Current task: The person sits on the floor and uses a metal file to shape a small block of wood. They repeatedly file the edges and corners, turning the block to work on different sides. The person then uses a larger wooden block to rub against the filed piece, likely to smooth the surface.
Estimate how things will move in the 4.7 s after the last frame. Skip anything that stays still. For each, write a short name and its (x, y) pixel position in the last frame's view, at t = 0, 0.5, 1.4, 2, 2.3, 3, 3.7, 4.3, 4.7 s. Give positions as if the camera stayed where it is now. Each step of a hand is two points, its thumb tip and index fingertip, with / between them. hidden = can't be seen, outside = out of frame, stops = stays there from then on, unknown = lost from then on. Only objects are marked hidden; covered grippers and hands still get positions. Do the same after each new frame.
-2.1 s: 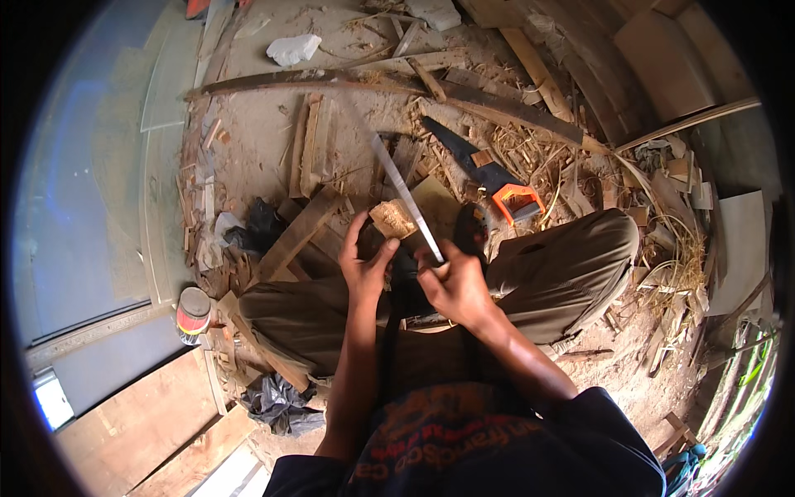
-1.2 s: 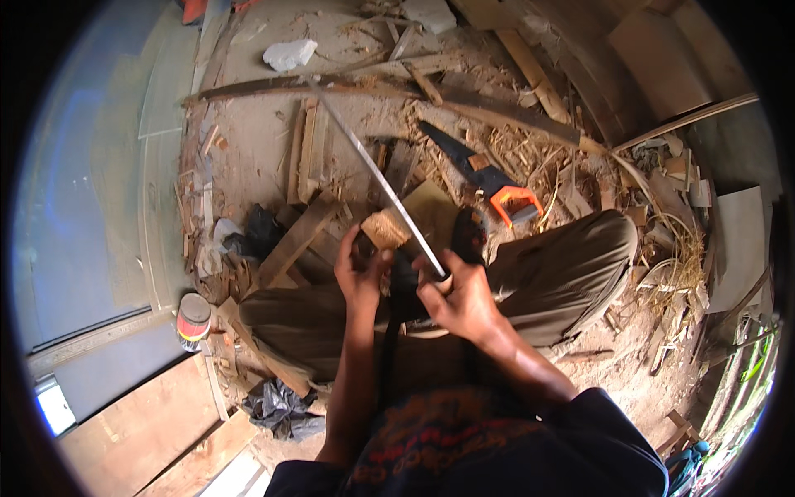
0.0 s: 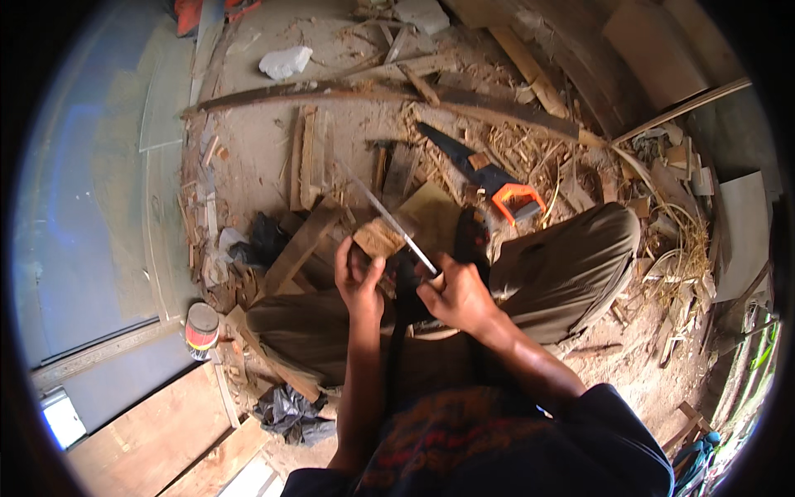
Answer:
long metal blade with wooden handle: (395, 225) (392, 229) (389, 245) (435, 194) (385, 212) (383, 195) (391, 196) (407, 206) (407, 202)
wooden block: (383, 239) (383, 234) (380, 238) (375, 238) (388, 219) (388, 219) (392, 218) (406, 229) (409, 228)
left hand: (380, 258)/(351, 233) (374, 252)/(349, 227) (369, 261)/(343, 238) (359, 261)/(340, 236) (386, 233)/(364, 211) (390, 229)/(367, 209) (400, 239)/(368, 206) (415, 250)/(381, 214) (416, 246)/(384, 213)
right hand: (427, 283)/(428, 269) (425, 284)/(427, 268) (421, 290)/(429, 280) (428, 259)/(441, 263) (407, 270)/(426, 261) (409, 264)/(426, 256) (415, 264)/(429, 256) (428, 274)/(441, 267) (431, 271)/(445, 267)

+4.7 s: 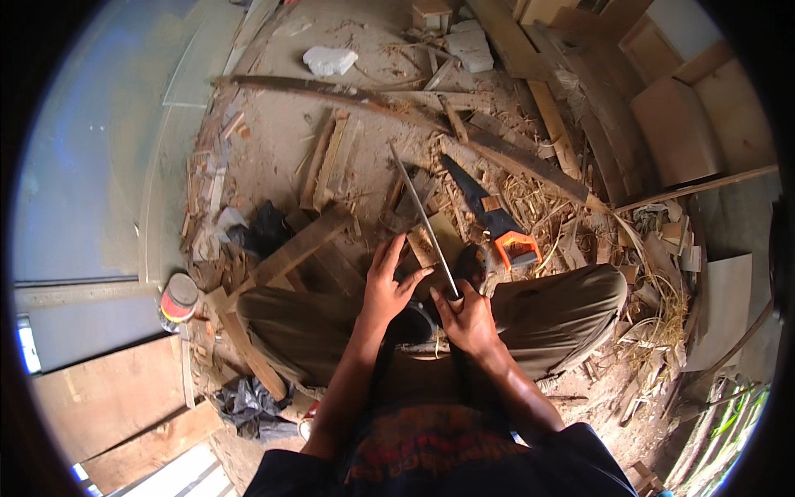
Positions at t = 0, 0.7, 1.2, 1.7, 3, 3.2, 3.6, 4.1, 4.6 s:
long metal blade with wooden handle: (427, 225) (432, 223) (418, 231) (417, 222) (424, 222) (412, 251) (410, 248) (412, 250) (446, 238)
wooden block: (424, 248) (426, 247) (413, 256) (409, 247) (411, 247) (409, 254) stops
left hand: (426, 267)/(404, 229) (433, 264)/(407, 225) (417, 277)/(389, 236) (409, 267)/(386, 235) (409, 265)/(386, 236) (405, 271)/(385, 241) (400, 272)/(379, 244) stops
right hand: (436, 294)/(448, 292) (437, 293)/(452, 288) (428, 309)/(444, 304) (427, 299)/(440, 295) (429, 299)/(440, 292) (426, 301)/(438, 295) (423, 299)/(436, 295) (424, 301)/(438, 297) (430, 290)/(433, 298)

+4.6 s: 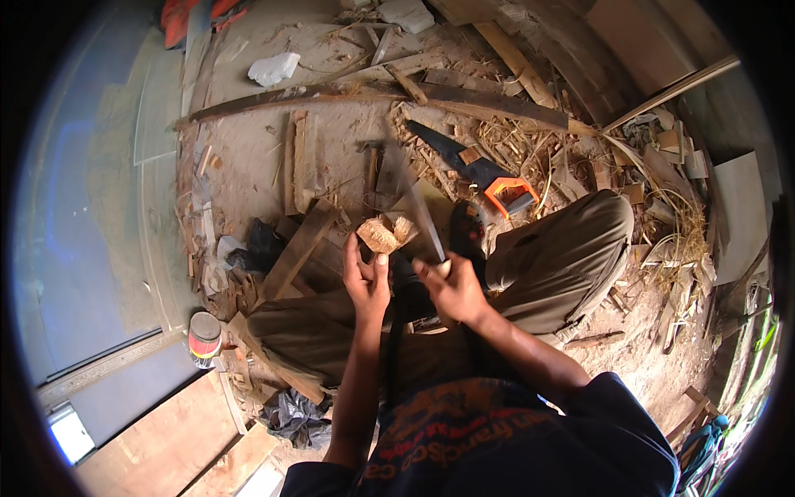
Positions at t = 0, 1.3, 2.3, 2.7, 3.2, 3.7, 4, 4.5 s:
long metal blade with wooden handle: (420, 209) (458, 173) (378, 157) (372, 148) (373, 154) (384, 163) (390, 166) (392, 167)
wooden block: (385, 235) (365, 254) (375, 189) (384, 183) (383, 187) (392, 197) (396, 198) (398, 202)
left hand: (381, 255)/(354, 232) (335, 289)/(319, 259) (351, 175)/(336, 166) (372, 178)/(361, 163) (383, 191)/(363, 165) (395, 205)/(374, 179) (397, 209)/(373, 181) (402, 215)/(373, 186)
right hand: (416, 266)/(425, 272) (436, 209)/(442, 219) (405, 238)/(406, 187) (397, 226)/(398, 171) (403, 231)/(398, 175) (414, 243)/(413, 190) (413, 245)/(417, 197) (420, 250)/(423, 200)

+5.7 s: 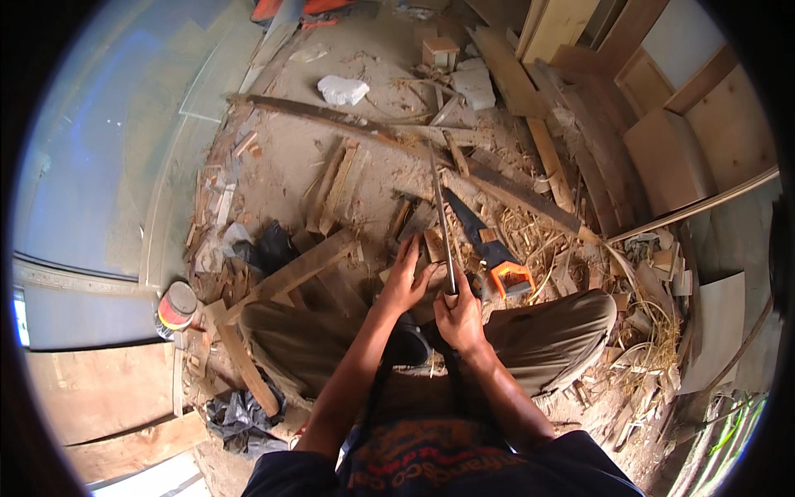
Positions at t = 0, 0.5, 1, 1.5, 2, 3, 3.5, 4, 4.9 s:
long metal blade with wooden handle: (442, 221) (444, 228) (451, 225) (440, 236) (442, 238) (436, 238) (427, 248) (426, 242) (447, 235)
wooden block: (436, 250) (437, 251) (440, 249) (432, 259) (431, 260) (427, 263) (418, 263) (419, 263) (412, 266)
left hand: (433, 266)/(417, 233) (435, 274)/(419, 240) (438, 263)/(425, 231) (438, 280)/(420, 244) (430, 279)/(416, 245) (423, 281)/(410, 247) (424, 285)/(405, 249) (420, 283)/(403, 247) (403, 279)/(392, 250)
right hand: (440, 296)/(458, 261) (442, 309)/(462, 263) (447, 300)/(469, 256) (441, 314)/(466, 266) (441, 317)/(467, 269) (439, 319)/(463, 274) (432, 321)/(455, 281) (435, 327)/(455, 284) (431, 292)/(436, 280)

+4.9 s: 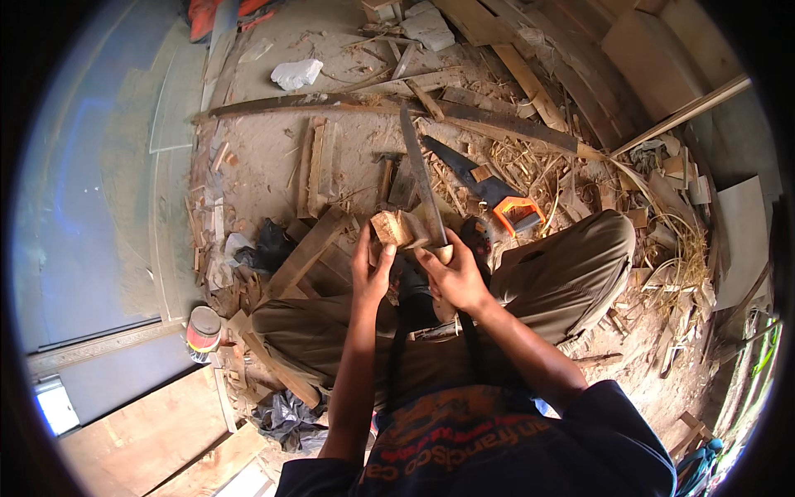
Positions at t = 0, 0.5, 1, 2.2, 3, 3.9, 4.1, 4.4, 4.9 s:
long metal blade with wooden handle: (424, 186) (403, 199) (406, 199) (412, 189) (415, 197) (415, 199) (424, 197) (422, 192) (419, 200)
wooden block: (397, 229) (411, 221) (413, 218) (415, 214) (416, 219) (418, 223) (422, 224) (424, 217) (416, 223)
left hand: (390, 245)/(374, 217) (412, 233)/(389, 203) (413, 224)/(394, 194) (425, 236)/(396, 201) (428, 242)/(398, 206) (431, 243)/(403, 216) (433, 245)/(402, 212) (435, 237)/(406, 203) (428, 243)/(396, 208)
right hand: (422, 251)/(425, 236) (423, 271)/(431, 265) (424, 267)/(432, 260) (428, 263)/(436, 255) (433, 269)/(440, 266) (438, 274)/(446, 268) (442, 276)/(450, 270) (442, 265)/(450, 264) (441, 278)/(449, 269)

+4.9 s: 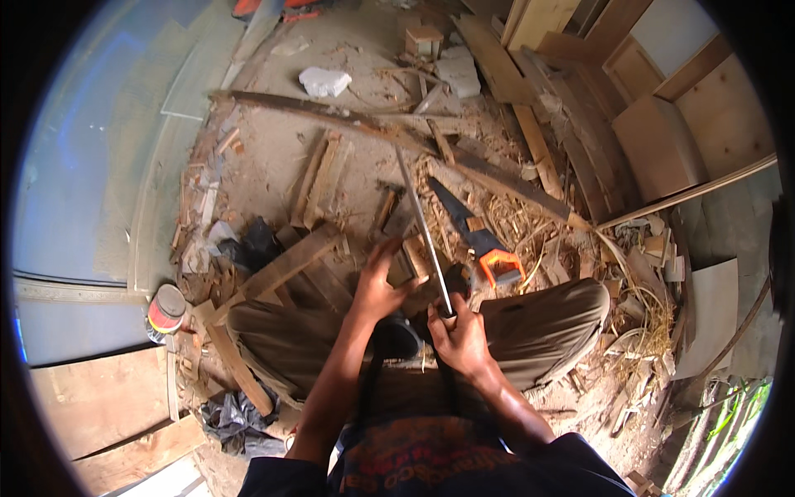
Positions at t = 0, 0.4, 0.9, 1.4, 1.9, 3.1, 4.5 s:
long metal blade with wooden handle: (426, 237) (430, 239) (443, 238) (443, 245) (436, 240) (419, 241) (426, 239)
wooden block: (416, 258) (423, 260) (430, 264) (430, 274) (424, 270) (415, 262) (422, 258)
left hand: (423, 279)/(401, 240) (427, 282)/(411, 242) (425, 279)/(411, 237) (421, 287)/(410, 246) (418, 285)/(404, 239) (425, 279)/(420, 251) (424, 286)/(406, 240)
right hand: (432, 314)/(439, 307) (437, 314)/(444, 309) (438, 322)/(445, 317) (439, 327)/(446, 323) (433, 326)/(439, 321) (430, 314)/(435, 309) (429, 307)/(435, 305)

